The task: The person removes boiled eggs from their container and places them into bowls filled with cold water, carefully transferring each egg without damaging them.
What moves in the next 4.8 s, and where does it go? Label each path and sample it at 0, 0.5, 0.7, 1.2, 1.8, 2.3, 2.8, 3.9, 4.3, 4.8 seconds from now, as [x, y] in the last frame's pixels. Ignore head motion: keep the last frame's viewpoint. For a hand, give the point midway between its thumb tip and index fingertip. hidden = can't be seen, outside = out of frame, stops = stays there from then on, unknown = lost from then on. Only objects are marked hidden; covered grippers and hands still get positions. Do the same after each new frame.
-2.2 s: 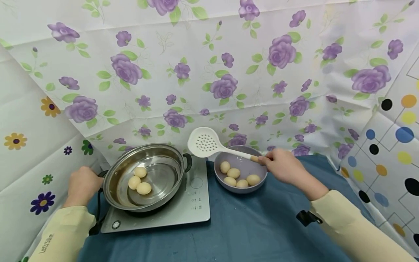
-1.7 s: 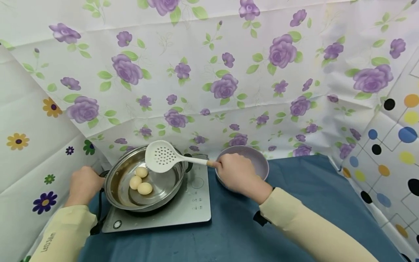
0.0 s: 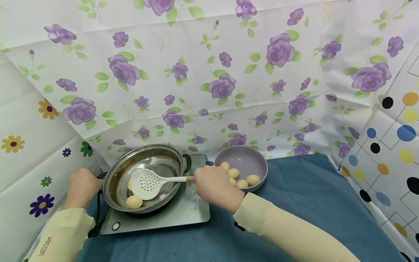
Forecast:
white slotted spoon with wooden handle end: [162, 180] [158, 186] [157, 188] [156, 190] [162, 180] [171, 173] [175, 170] [210, 153] [227, 151] [247, 153]
beige boiled egg: [134, 202] [133, 205] [134, 204] [138, 201] [146, 188] [155, 178] [159, 175] [194, 154] [210, 151] [232, 153]
right hand: [197, 182] [194, 184] [193, 184] [193, 185] [199, 181] [207, 177] [213, 175] [246, 164] [262, 165] [281, 169]

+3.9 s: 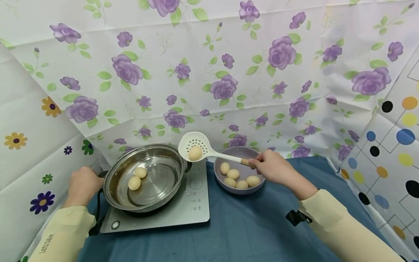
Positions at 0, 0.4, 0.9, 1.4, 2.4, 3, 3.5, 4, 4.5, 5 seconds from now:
white slotted spoon with wooden handle end: [211, 153] [227, 151] [248, 154] [258, 158] [258, 164] [258, 163] [260, 160] [262, 157] stops
beige boiled egg: [195, 154] [211, 151] [233, 154] [244, 159] [244, 167] stops
right hand: [247, 165] [263, 166] [281, 170] [292, 175] [294, 176] [294, 176] [297, 173] stops

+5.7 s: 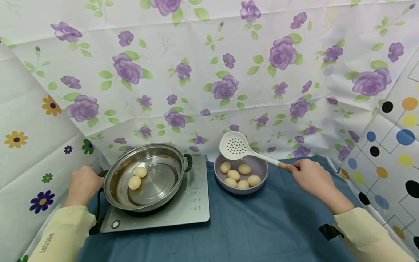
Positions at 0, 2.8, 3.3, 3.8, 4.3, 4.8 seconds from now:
white slotted spoon with wooden handle end: [249, 152] [157, 167] [153, 175] [151, 187] [153, 183] [162, 170]
beige boiled egg: [134, 183] [134, 183] [128, 193] [132, 200] [132, 194] [143, 176]
right hand: [283, 172] [184, 178] [184, 183] [187, 185] [191, 180] [200, 173]

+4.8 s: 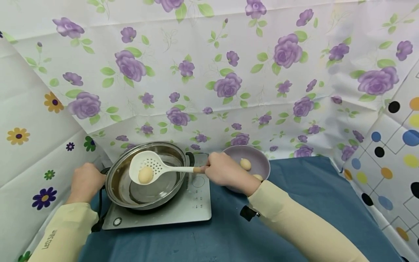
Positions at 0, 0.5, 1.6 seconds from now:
white slotted spoon with wooden handle end: [164, 168] [172, 166] [199, 152]
beige boiled egg: [145, 175] [154, 172] [182, 155]
right hand: [202, 172] [208, 171] [236, 164]

